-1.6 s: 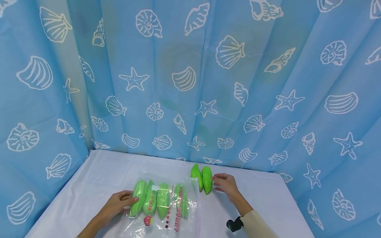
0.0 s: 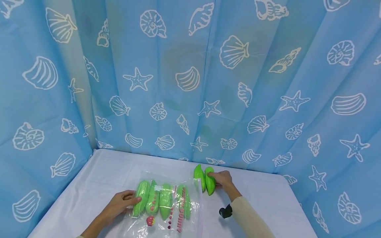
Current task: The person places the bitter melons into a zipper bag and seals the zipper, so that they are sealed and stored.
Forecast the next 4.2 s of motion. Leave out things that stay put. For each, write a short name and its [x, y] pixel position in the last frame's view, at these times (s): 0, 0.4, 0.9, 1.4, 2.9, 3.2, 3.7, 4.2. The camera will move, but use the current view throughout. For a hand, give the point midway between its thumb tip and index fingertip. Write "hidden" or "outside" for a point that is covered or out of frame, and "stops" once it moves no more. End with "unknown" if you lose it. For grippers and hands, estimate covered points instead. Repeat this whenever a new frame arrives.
green bitter melon: [210, 180] [212, 181] [215, 187] [210, 194] [196, 201] [194, 200] [190, 200] [189, 200]
right hand: [215, 173] [217, 174] [219, 178] [214, 184] [203, 192] [200, 190] [195, 189] [196, 189]

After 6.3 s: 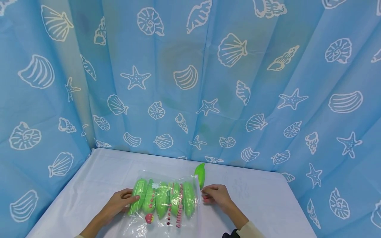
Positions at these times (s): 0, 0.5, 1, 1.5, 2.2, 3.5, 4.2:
green bitter melon: [200, 176] [200, 176] [201, 176] [200, 175] [203, 179] [212, 216] [210, 210]
right hand: [206, 186] [212, 175] [209, 170] [206, 170] [208, 172] [211, 203] [213, 201]

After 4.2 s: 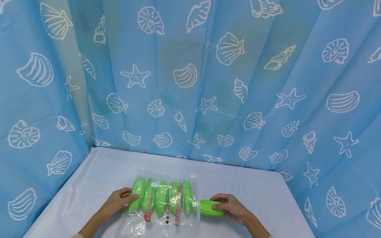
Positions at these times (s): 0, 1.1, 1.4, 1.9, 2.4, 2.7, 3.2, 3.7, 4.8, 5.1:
green bitter melon: [209, 208] [208, 206] [208, 206] [204, 211] [198, 217] [193, 220] [184, 222] [177, 228] [169, 226] [166, 225]
right hand: [212, 199] [216, 198] [217, 199] [214, 205] [209, 211] [205, 213] [200, 215] [195, 217] [187, 219] [185, 215]

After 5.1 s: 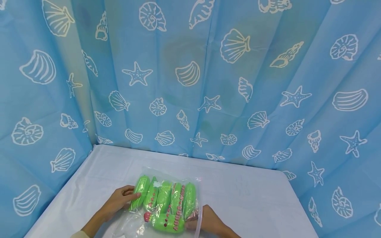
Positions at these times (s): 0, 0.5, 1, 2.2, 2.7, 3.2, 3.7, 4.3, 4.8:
clear zipper bag with pink print: [163, 204] [163, 203] [166, 201] [183, 194] [181, 193] [184, 191] [184, 191] [186, 183] [184, 177]
green bitter melon: [189, 200] [189, 200] [188, 187] [184, 169] [182, 168] [183, 166] [185, 165] [186, 157] [185, 153]
green bitter melon: [168, 223] [168, 223] [171, 210] [200, 191] [199, 188] [200, 186] [201, 187] [201, 182] [199, 189]
right hand: [187, 214] [195, 213] [212, 205] [223, 176] [219, 173] [218, 169] [217, 165] [220, 154] [223, 148]

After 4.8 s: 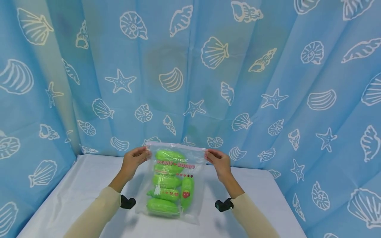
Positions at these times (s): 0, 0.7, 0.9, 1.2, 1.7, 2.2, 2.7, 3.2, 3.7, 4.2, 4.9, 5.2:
green bitter melon: [170, 157] [169, 164] [169, 164] [169, 164] [170, 163] [169, 165] [168, 164] [168, 161] [168, 163] stops
green bitter melon: [187, 192] [189, 204] [189, 203] [190, 201] [190, 200] [192, 202] [190, 199] [190, 191] stops
left hand: [154, 149] [149, 158] [149, 156] [151, 151] [151, 151] [151, 155] [148, 151] [148, 149] [150, 150] [149, 149] [152, 147] [169, 142]
right hand: [209, 150] [214, 159] [214, 158] [214, 156] [212, 153] [210, 153] [211, 152] [212, 150] [214, 152] [218, 154] stops

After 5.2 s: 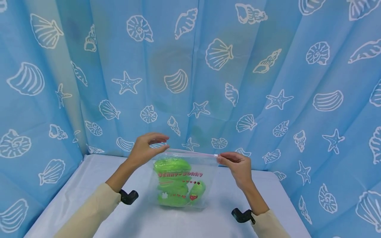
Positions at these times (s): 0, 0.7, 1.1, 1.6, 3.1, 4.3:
green bitter melon: [172, 165] [162, 164] [162, 164] [163, 163] [176, 164] [175, 163]
left hand: [173, 142] [218, 153] [217, 154] [215, 154] [193, 150] [179, 149]
right hand: [222, 154] [220, 154] [219, 154] [220, 155] [216, 160] [218, 160]

